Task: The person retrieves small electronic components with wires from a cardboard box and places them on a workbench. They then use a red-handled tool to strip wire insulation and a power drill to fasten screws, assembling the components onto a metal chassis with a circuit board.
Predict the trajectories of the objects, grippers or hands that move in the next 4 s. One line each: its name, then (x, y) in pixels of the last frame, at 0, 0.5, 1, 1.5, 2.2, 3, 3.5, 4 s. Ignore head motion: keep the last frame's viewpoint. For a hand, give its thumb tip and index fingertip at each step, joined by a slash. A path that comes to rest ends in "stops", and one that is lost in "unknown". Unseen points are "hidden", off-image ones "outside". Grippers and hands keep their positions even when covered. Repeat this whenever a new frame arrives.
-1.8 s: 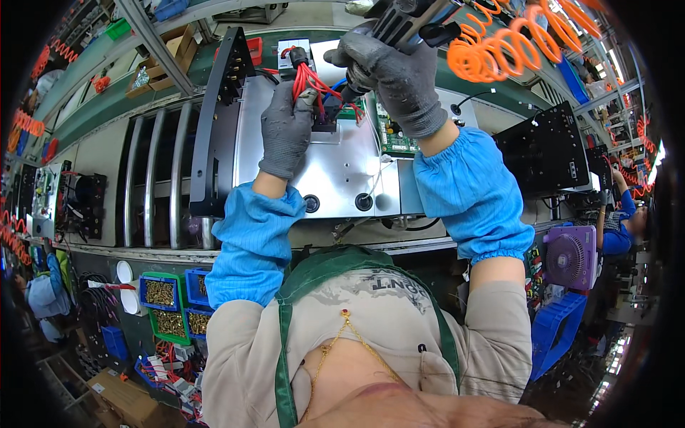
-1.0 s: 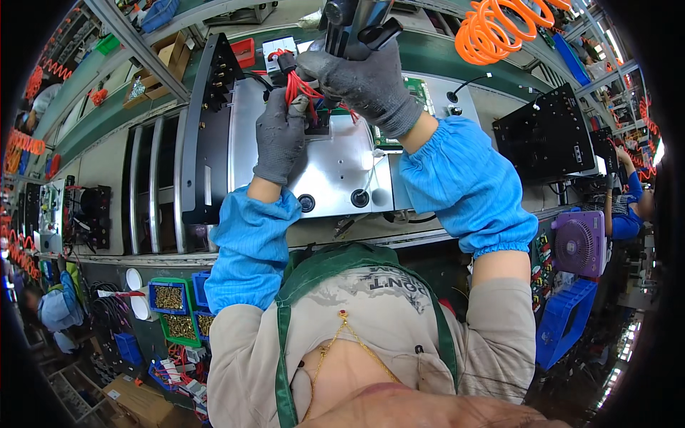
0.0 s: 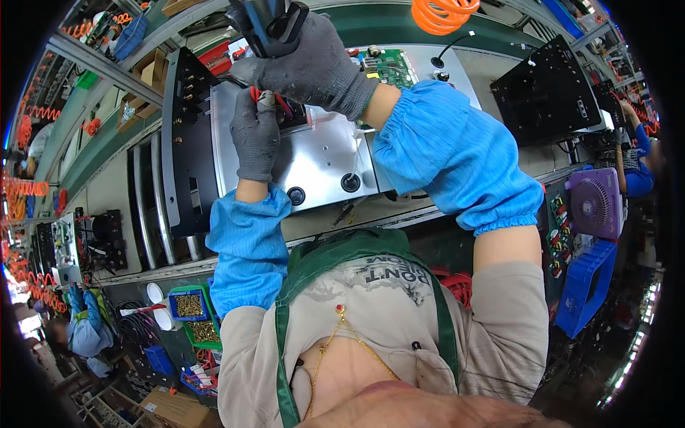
pneumatic screwdriver: (265, 24) (272, 17) (281, 20) (287, 7) (228, 29) (216, 49) stops
red wire bundle with white connector: (265, 96) (266, 88) (256, 92) (238, 113) stops
left hand: (267, 93)/(266, 93) (272, 92)/(270, 93) (277, 91)/(275, 91) (278, 139)/(246, 110) (276, 135)/(258, 112) (273, 134)/(263, 113) (270, 136)/(261, 112) (255, 145)/(238, 113)
right hand: (232, 78)/(246, 35) (239, 63)/(249, 36) (250, 57)/(249, 38) (247, 49)/(250, 45) (207, 81)/(209, 75) (194, 92)/(200, 80) (191, 89)/(194, 67) (192, 88)/(199, 72)

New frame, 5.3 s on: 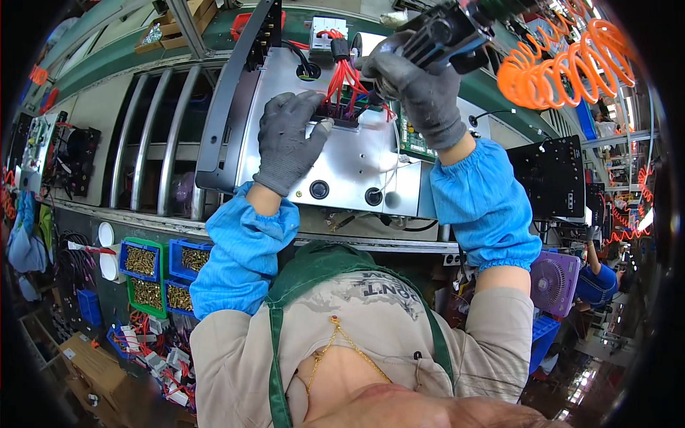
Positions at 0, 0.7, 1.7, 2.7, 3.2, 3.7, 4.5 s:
pneumatic screwdriver: (433, 41) (422, 33) (421, 30) (500, 99) (488, 96) (481, 84) (489, 81)
white cylindrical capacitor with wires: (369, 46) (369, 46) (369, 46) (369, 46) (369, 46) (395, 54) (397, 105)
left hand: (326, 124)/(320, 96) (325, 124)/(320, 97) (323, 124)/(318, 97) (332, 118)/(347, 101) (290, 31)/(300, 36) (403, 78)/(400, 59) (394, 139)/(397, 49)
right hand: (370, 65)/(377, 50) (374, 53)/(373, 46) (374, 54)/(371, 41) (449, 108)/(454, 95) (438, 112)/(444, 94) (434, 106)/(443, 80) (447, 97)/(450, 81)

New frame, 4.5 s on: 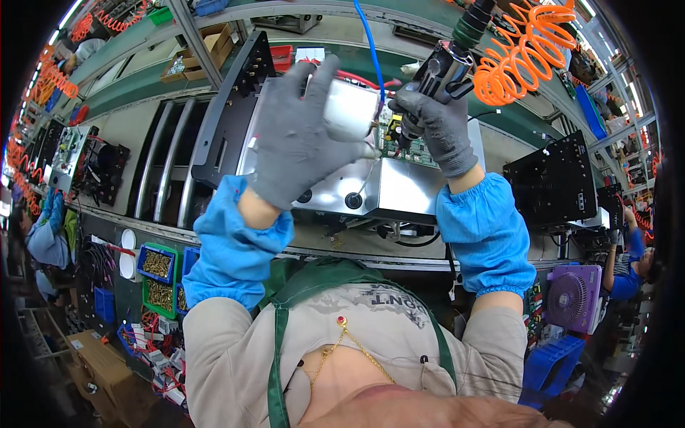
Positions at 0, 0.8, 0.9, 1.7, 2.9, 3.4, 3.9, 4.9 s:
pneumatic screwdriver: (441, 75) (435, 72) (432, 74) (430, 80) (425, 84) (422, 87) (426, 83) (402, 79)
white cylindrical capacitor with wires: (348, 109) (363, 123) (357, 123) (348, 166) (310, 174) (310, 174) (328, 166) (314, 166)
left hand: (354, 141)/(334, 62) (358, 141)/(363, 92) (353, 144)/(352, 95) (325, 170)/(343, 153) (281, 215)/(274, 187) (296, 208)/(318, 179) (345, 184)/(339, 143) (227, 264)/(220, 260)
right hand: (401, 98)/(406, 84) (399, 93)/(406, 76) (397, 95)/(404, 76) (394, 106)/(398, 92) (389, 113)/(392, 99) (387, 117)/(391, 100) (392, 113)/(396, 99) (376, 110)/(370, 72)

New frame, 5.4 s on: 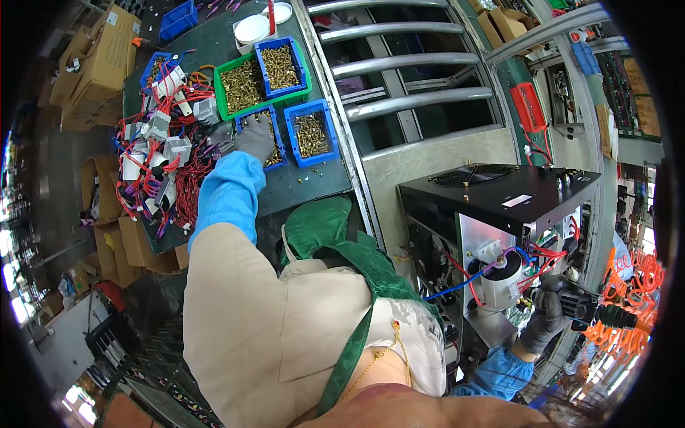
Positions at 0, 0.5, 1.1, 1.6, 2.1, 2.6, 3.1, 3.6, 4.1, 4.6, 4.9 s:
pneumatic screwdriver: (576, 305) (575, 314) (573, 317) (572, 306) (574, 308) (559, 382) (559, 378) (553, 392) (551, 395) (573, 324) (572, 325)
left hand: (265, 135)/(259, 125) (249, 127)/(249, 122) (256, 129)/(250, 126) (241, 127)/(236, 125) (239, 118)/(243, 116) (482, 289)/(481, 284) (489, 290)/(489, 288) (489, 292)/(486, 295) (470, 279)/(475, 277) (473, 274)/(514, 266) (479, 261)/(526, 263)
right hand: (550, 297)/(569, 275) (552, 306)/(569, 284) (551, 305)/(569, 284) (549, 296)/(558, 279) (555, 300)/(558, 290) (565, 394)/(589, 371) (567, 384)/(586, 365) (551, 399)/(583, 379) (555, 400)/(574, 384) (575, 315)/(588, 306) (574, 316)/(586, 303)

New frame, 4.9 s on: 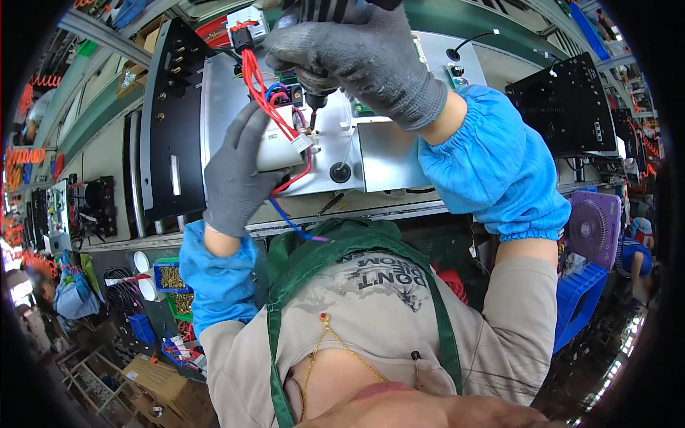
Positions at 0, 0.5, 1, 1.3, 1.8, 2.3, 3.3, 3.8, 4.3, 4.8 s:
pneumatic screwdriver: (326, 15) (282, 42) (249, 28) (275, 33) (297, 30) outside (178, 69) (182, 57) (157, 78) (173, 67)
white cylindrical capacitor with wires: (278, 141) (284, 152) (280, 146) (281, 145) (280, 144) (281, 150) (281, 150) (296, 140) stops
left hand: (284, 168)/(271, 110) (280, 177)/(273, 122) (286, 175)/(283, 116) (282, 174)/(284, 118) (279, 173)/(281, 116) (255, 153)/(255, 123) (222, 171)/(245, 153) (293, 179)/(280, 174) (288, 173)/(281, 166) (288, 174)/(280, 167)
right hand: (272, 39)/(274, 1) (253, 111)/(259, 72) (237, 73)/(231, 54) (251, 84)/(254, 57) (250, 49)/(250, 29) (288, 39)/(273, 21) (168, 31)/(144, 64) (179, 77)/(170, 81) (162, 121)/(168, 111) (171, 117)/(176, 107)

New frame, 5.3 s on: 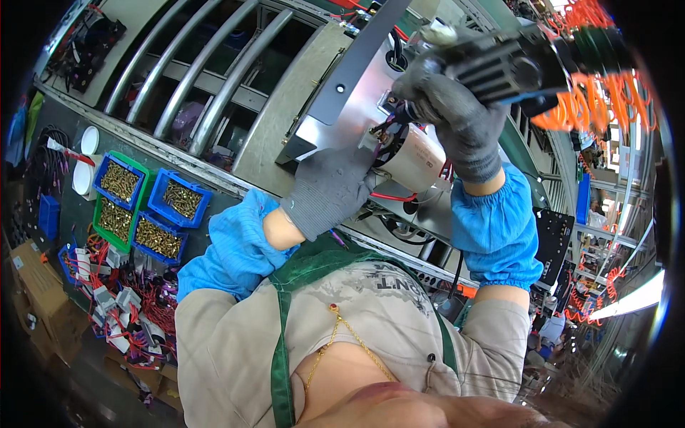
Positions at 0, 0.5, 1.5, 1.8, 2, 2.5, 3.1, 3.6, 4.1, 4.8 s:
pneumatic screwdriver: (487, 73) (490, 81) (491, 79) (485, 74) (484, 75) (477, 71) (475, 67) (477, 66) (479, 65) (579, 233)
left hand: (370, 176)/(366, 164) (371, 178)/(367, 167) (373, 179)/(372, 164) (374, 179)/(370, 166) (373, 179)/(370, 165) (379, 178)/(369, 165) (380, 180)/(368, 167) (379, 181)/(366, 167) (354, 183)/(358, 164) (397, 187)/(411, 172)
right hand: (423, 81)/(421, 58) (424, 94)/(425, 55) (418, 97)/(423, 59) (418, 93)/(419, 56) (417, 94)/(415, 60) (409, 94)/(404, 69) (407, 86)/(404, 66) (413, 82)/(410, 67) (416, 78)/(412, 70) (610, 243)/(628, 196)

